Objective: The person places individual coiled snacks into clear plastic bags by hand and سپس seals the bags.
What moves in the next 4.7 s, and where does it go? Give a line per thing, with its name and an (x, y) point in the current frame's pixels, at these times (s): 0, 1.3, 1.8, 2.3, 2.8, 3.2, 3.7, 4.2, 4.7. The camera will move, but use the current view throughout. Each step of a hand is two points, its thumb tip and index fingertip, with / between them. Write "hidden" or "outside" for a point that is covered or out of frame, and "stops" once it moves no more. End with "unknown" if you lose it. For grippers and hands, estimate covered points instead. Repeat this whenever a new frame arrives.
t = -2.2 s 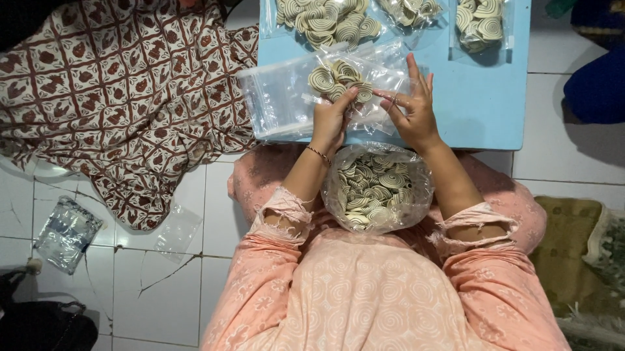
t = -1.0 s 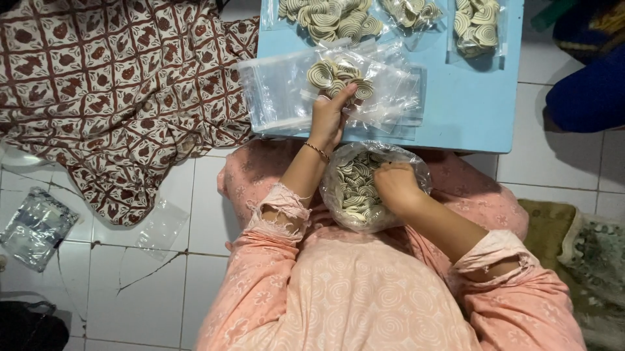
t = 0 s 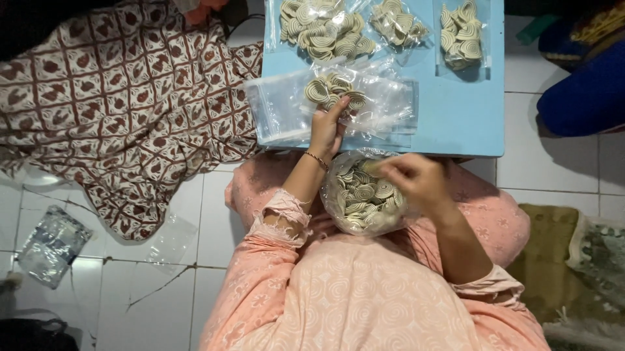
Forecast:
coiled snack: (372, 168) (380, 103) (363, 99) (359, 97) stops
coiled snack: hidden hidden hidden hidden hidden hidden (411, 116) (388, 109) (382, 107)
right hand: (384, 170)/(382, 166) (390, 111)/(400, 102) (387, 111)/(383, 96) (392, 116)/(389, 104) (367, 204)/(363, 195) (369, 194)/(367, 192) (422, 116)/(424, 107) (400, 112)/(403, 100) (394, 111)/(396, 99)

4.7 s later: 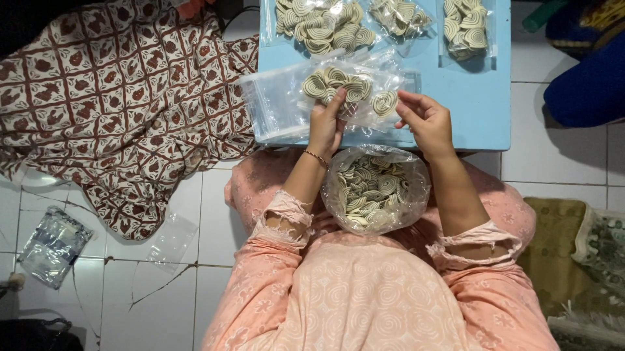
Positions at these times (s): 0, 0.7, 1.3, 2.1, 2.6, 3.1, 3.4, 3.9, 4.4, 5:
clear plastic bag of coiled snacks: (350, 92) (350, 92) (358, 84) (389, 115) (388, 133) (386, 142) (386, 144) (384, 139) (392, 148) (390, 149)
coiled snack: (385, 102) (369, 104) hidden hidden hidden hidden hidden hidden hidden hidden
left hand: (342, 93)/(336, 93) (344, 91)/(336, 87) (365, 109)/(351, 86) (389, 110)/(386, 101) (380, 116)/(377, 103) (385, 125)/(381, 113) (383, 129)/(382, 120) (381, 129)/(381, 117) (381, 148)/(384, 139) (381, 144)/(388, 139)
right hand: (397, 107)/(399, 94) (383, 107)/(379, 92) (401, 89)/(405, 81) (414, 112)/(434, 97) (431, 113)/(431, 113) (415, 122)/(418, 118) (412, 127)/(416, 123) (403, 131)/(407, 119) (402, 142)/(410, 136) (395, 144)/(401, 137)

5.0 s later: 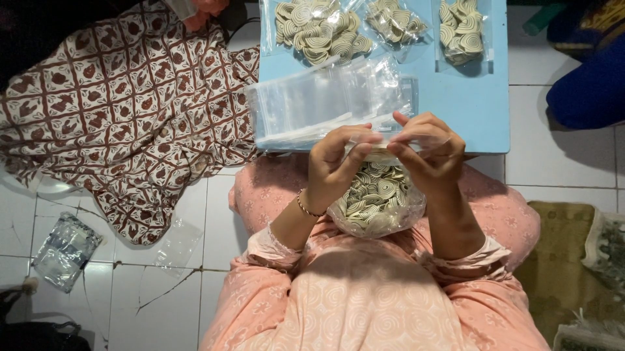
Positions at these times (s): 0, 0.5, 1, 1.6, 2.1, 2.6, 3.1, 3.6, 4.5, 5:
clear plastic bag of coiled snacks: (380, 149) (376, 154) (371, 152) (361, 142) (439, 26) (409, 27) stops
left hand: (371, 145)/(377, 139) (376, 151)/(376, 142) (365, 140)/(369, 138) (323, 116)/(339, 115) (335, 94)/(314, 68) (335, 97)/(314, 69) (335, 96)/(314, 69) (336, 97)/(315, 69) (337, 97)/(316, 71) (351, 104)/(336, 80)
right hand: (385, 144)/(391, 138) (374, 151)/(383, 144) (376, 144)/(376, 137) (371, 149)/(378, 128) (442, 41)/(464, 15) (450, 42)/(458, 20) unknown

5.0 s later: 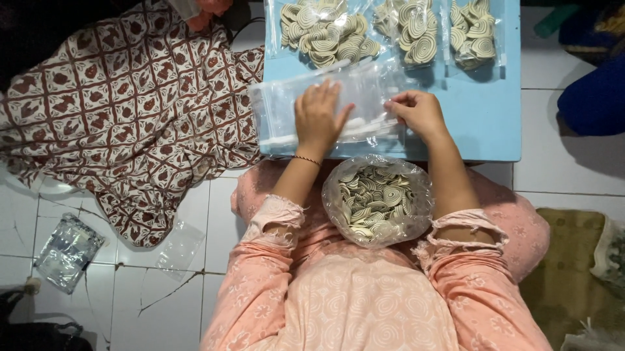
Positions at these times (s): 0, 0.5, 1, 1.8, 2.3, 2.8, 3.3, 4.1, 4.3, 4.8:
empty clear plastic bag: (359, 101) (361, 100) (365, 101) (369, 89) (378, 87) (379, 84) (381, 91) (457, 78) (425, 93) (385, 114)
left hand: (358, 110)/(342, 85) (379, 121)/(387, 86) (362, 117)/(371, 83) (376, 115)/(366, 88) (361, 109)/(362, 76) (354, 104)/(357, 76) (342, 93)/(332, 57) (370, 110)/(373, 63) (369, 116)/(374, 93) (348, 120)/(333, 103)
right hand: (390, 105)/(391, 101) (396, 103)/(393, 103) (389, 105)/(392, 102) (382, 104)/(388, 109) (385, 100)/(390, 106) (379, 105)/(384, 103) (425, 90)/(422, 98) (507, 107)/(497, 109) (481, 115)/(472, 119) (430, 113)/(434, 108)

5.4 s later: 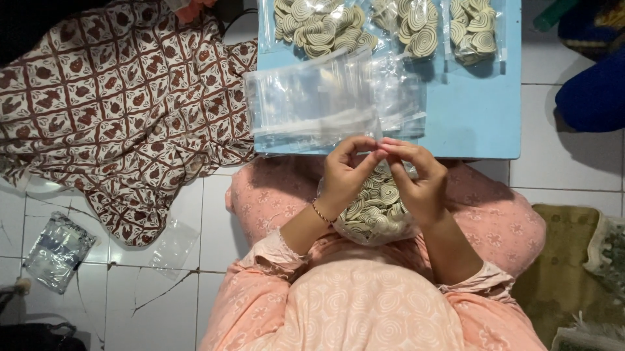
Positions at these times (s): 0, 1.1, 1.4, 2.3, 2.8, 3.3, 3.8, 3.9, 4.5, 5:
empty clear plastic bag: (379, 115) (389, 130) (384, 133) (396, 135) (393, 133) (419, 144) (375, 131) (377, 132) (449, 154) (438, 173)
left hand: (383, 153)/(376, 143) (393, 174)/(393, 174) (388, 167)/(385, 167) (340, 131)/(325, 105) (333, 132)/(332, 128) (386, 189)/(383, 174) (390, 196)/(379, 192) (390, 200)/(377, 193) (383, 189)/(386, 188) (380, 168)/(374, 164)
right hand: (384, 155)/(384, 149) (388, 151)/(399, 144) (393, 159)/(395, 158) (431, 158)/(420, 138) (437, 144)/(443, 145) (384, 183)/(390, 171) (390, 188)/(388, 186) (388, 190)/(386, 188) (393, 185)/(395, 188) (374, 175)/(378, 176)

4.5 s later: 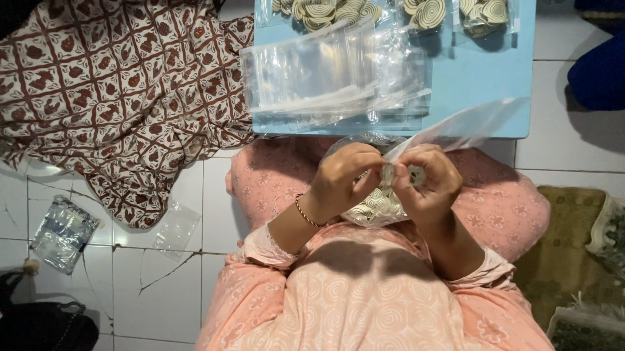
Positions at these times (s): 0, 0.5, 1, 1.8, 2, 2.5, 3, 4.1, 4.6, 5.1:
empty clear plastic bag: (454, 129) (441, 149) (389, 95) (397, 97) (403, 93) (404, 97) (405, 103) (402, 106) (401, 112) (400, 135)
left hand: (383, 166)/(387, 165) (381, 144)/(375, 140) (311, 111)/(318, 116) (324, 123)/(329, 126) (332, 130)/(334, 130) (349, 144)/(345, 132) (349, 143)/(350, 131) (350, 148)/(354, 136) (344, 144)/(348, 132) (343, 137)/(340, 130)
right hand: (394, 162)/(397, 165) (375, 153)/(379, 153) (416, 128)/(437, 110) (449, 106)/(461, 97) (453, 102)/(465, 95) (456, 98)/(462, 94) (458, 105)/(459, 109) (446, 114)/(444, 108) (433, 113)/(443, 112) (432, 127)/(447, 124)

